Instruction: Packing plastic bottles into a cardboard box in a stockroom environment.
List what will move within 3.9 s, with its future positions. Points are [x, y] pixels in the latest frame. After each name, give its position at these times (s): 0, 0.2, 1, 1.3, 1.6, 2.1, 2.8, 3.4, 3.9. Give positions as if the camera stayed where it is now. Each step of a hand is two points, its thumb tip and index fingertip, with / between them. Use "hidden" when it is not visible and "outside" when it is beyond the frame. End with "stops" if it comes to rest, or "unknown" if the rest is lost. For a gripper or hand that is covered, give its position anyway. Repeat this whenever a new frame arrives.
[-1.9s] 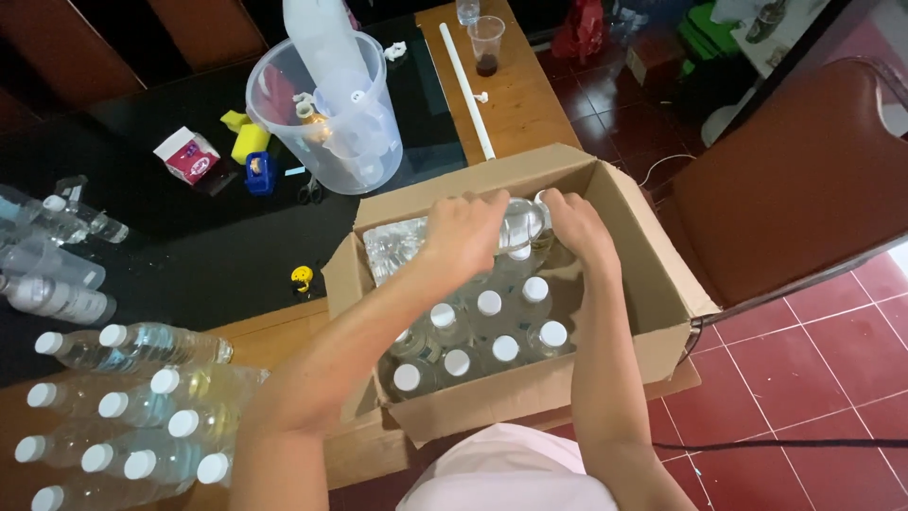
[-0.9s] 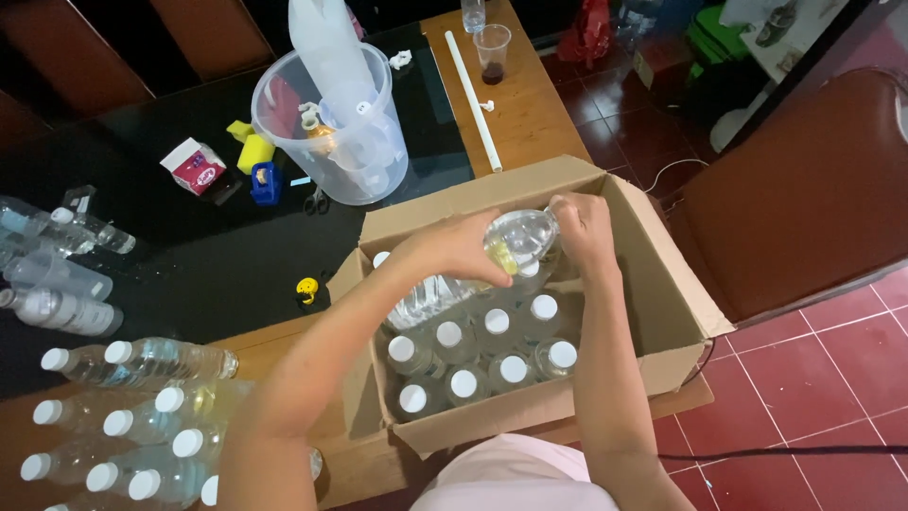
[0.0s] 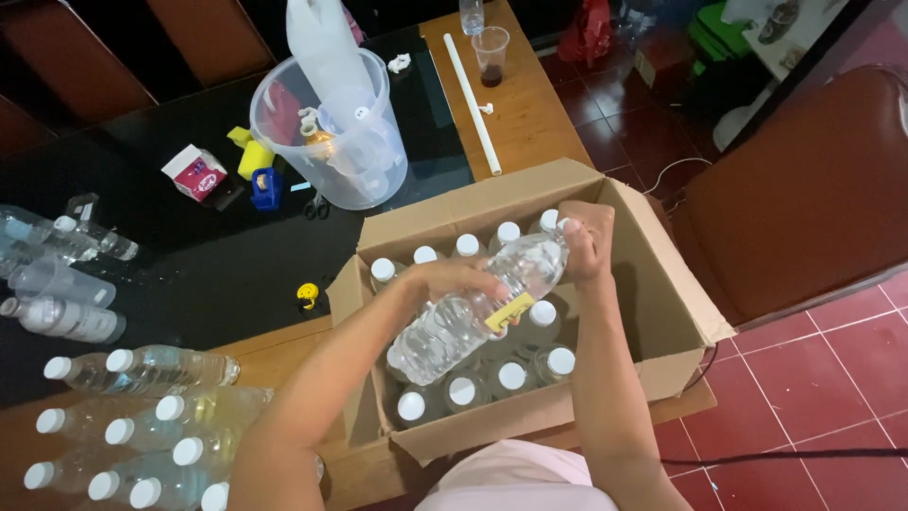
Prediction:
clear plastic bottle with white cap and yellow label: [480, 305] [471, 292] [468, 286] [474, 313] [472, 301] [465, 291] [484, 320] [476, 309] [515, 311]
left hand: [514, 305]/[528, 293] [506, 306]/[514, 267] [514, 308]/[504, 247] [503, 307]/[516, 296] [514, 318]/[510, 276] [505, 314]/[487, 249] [501, 312]/[512, 288] [517, 322]/[506, 268] [532, 289]/[549, 285]
right hand: [563, 215]/[575, 246] [556, 215]/[571, 239] [556, 209]/[566, 238] [551, 222]/[567, 250] [548, 218]/[567, 243] [544, 215]/[563, 242] [547, 233]/[562, 251] [544, 218]/[564, 243] [564, 181]/[545, 204]

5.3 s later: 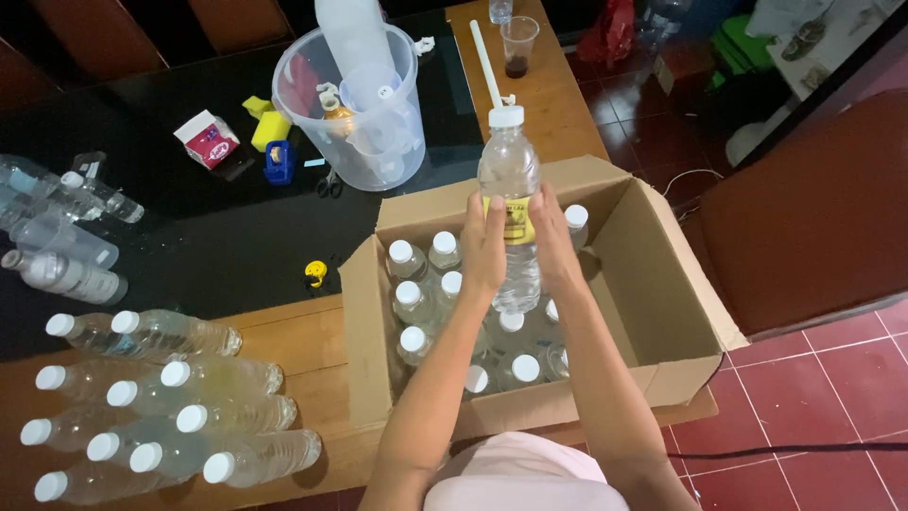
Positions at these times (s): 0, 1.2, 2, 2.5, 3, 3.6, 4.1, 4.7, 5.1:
left hand: [498, 197]/[501, 185] [482, 201]/[490, 188] [485, 194]/[493, 178] [474, 199]/[491, 183] [487, 193]/[476, 160] [498, 197]/[474, 162] [483, 200]/[474, 165] [508, 199]/[482, 163] [486, 201]/[483, 169]
right hand: [515, 185]/[522, 171] [483, 215]/[517, 172] [484, 209]/[524, 164] [530, 182]/[516, 168] [506, 184]/[522, 164] [502, 189]/[526, 158] [514, 185]/[517, 165] [494, 205]/[511, 177] [531, 179]/[525, 166]

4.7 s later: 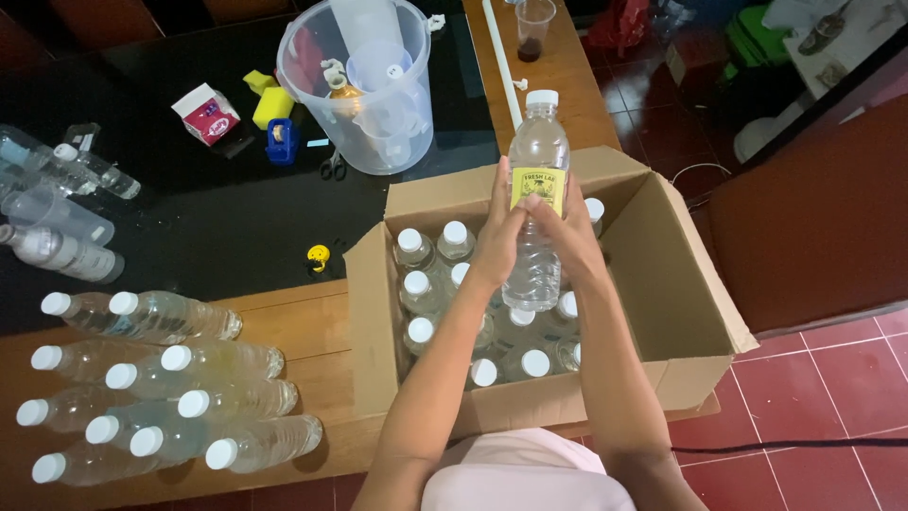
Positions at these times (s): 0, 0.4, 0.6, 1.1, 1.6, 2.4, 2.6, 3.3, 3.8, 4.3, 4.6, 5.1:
left hand: [530, 192]/[502, 152] [506, 193]/[502, 158] [504, 194]/[502, 159] [501, 192]/[498, 161] [518, 193]/[514, 168] [515, 205]/[513, 173] [495, 205]/[516, 174] [491, 204]/[526, 182] [517, 198]/[512, 166] [515, 201]/[512, 167] [498, 201]/[514, 169] [523, 204]/[512, 166]
right hand: [517, 199]/[533, 169] [558, 173]/[549, 158] [561, 171]/[553, 159] [549, 169]/[546, 152] [530, 199]/[536, 168] [538, 206]/[548, 163] [561, 191]/[548, 157] [564, 200]/[538, 187] [557, 189]/[545, 158] [542, 195]/[538, 165] [533, 200]/[535, 168] [524, 211]/[533, 174]

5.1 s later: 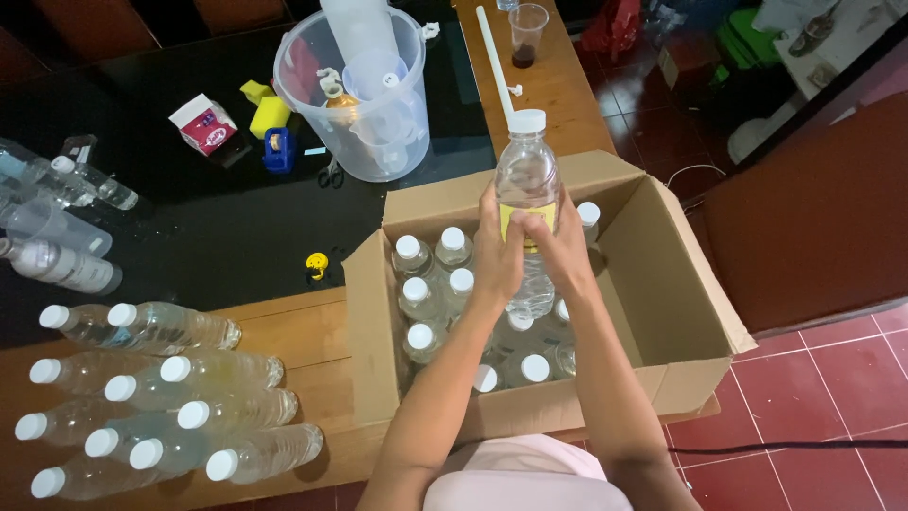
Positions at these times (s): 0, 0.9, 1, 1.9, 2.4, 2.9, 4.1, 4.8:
left hand: [517, 208]/[505, 171] [501, 202]/[508, 173] [497, 202]/[507, 172] [519, 201]/[499, 163] [514, 196]/[508, 158] [509, 197]/[500, 162] [499, 192]/[498, 158] [504, 192]/[495, 161]
right hand: [518, 215]/[526, 179] [544, 192]/[530, 167] [545, 189]/[530, 167] [534, 192]/[532, 167] [572, 169]/[526, 171] [531, 194]/[534, 169] [562, 185]/[540, 179] [538, 187]/[541, 162]

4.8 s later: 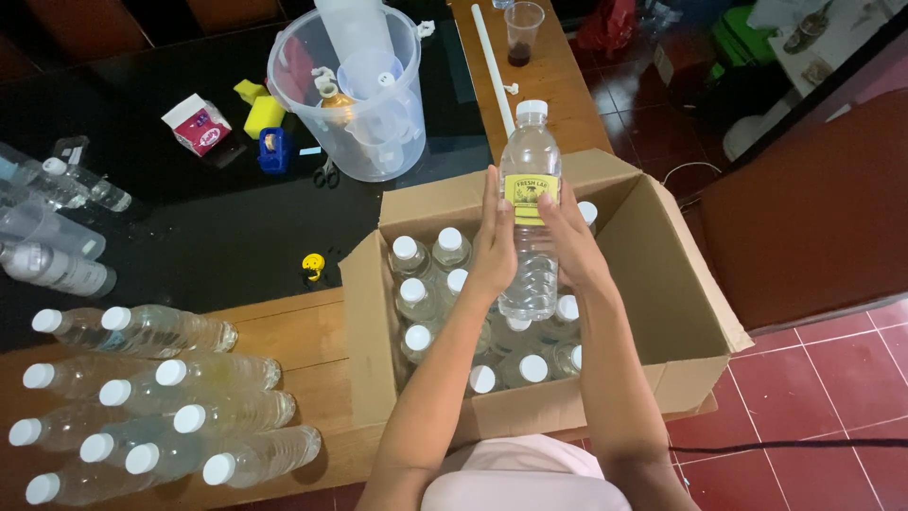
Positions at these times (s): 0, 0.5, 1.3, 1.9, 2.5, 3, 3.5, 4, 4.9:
clear plastic bottle with white cap and yellow label: [531, 212] [529, 218] [529, 217] [539, 220] [644, 229] [643, 268] [600, 277] [594, 281] [545, 320]
left hand: [501, 193]/[492, 162] [520, 202]/[506, 176] [518, 211]/[515, 181] [507, 216]/[523, 186] [659, 251]/[624, 182] [652, 296]/[644, 225] [586, 253]/[611, 233] [582, 273]/[593, 248] [369, 321]/[363, 302]
right hand: [535, 188]/[538, 163] [537, 194]/[537, 168] [521, 221]/[526, 182] [574, 195]/[543, 186] [703, 207]/[691, 168] [651, 236]/[684, 217] [589, 262]/[608, 249] [590, 276]/[597, 255] [352, 290]/[364, 288]

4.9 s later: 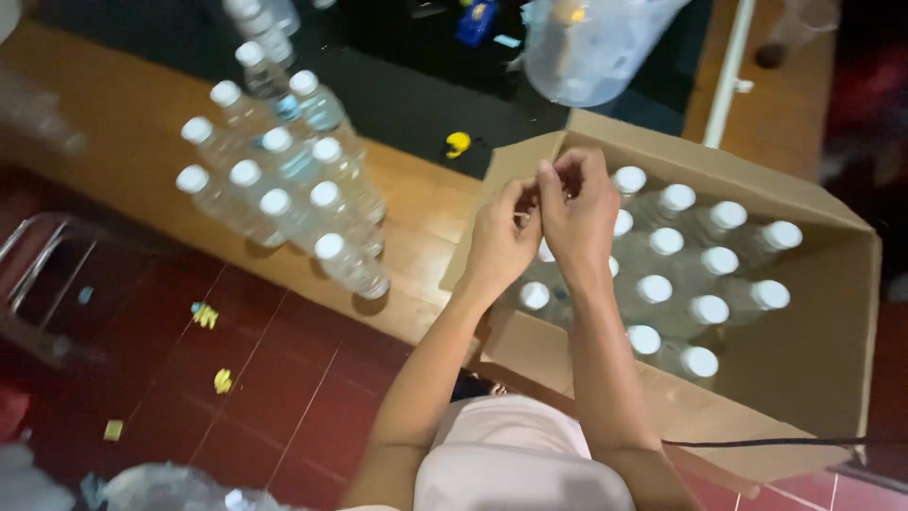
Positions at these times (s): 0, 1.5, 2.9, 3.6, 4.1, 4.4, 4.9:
clear plastic bottle with white cap and yellow label: [353, 267] [398, 216] [686, 224] [676, 207] [669, 231] [644, 191] [665, 271]
left hand: [540, 204]/[545, 184] [440, 225]/[360, 180] [708, 262]/[755, 206] [697, 248]/[745, 195] [711, 273]/[734, 203] [678, 207]/[749, 177] [683, 293]/[726, 283]
right hand: [548, 165]/[559, 171] [370, 180]/[401, 165] [845, 216]/[843, 267] [827, 221]/[797, 260] [846, 222]/[828, 265] [785, 229]/[746, 252] [823, 208]/[848, 262]

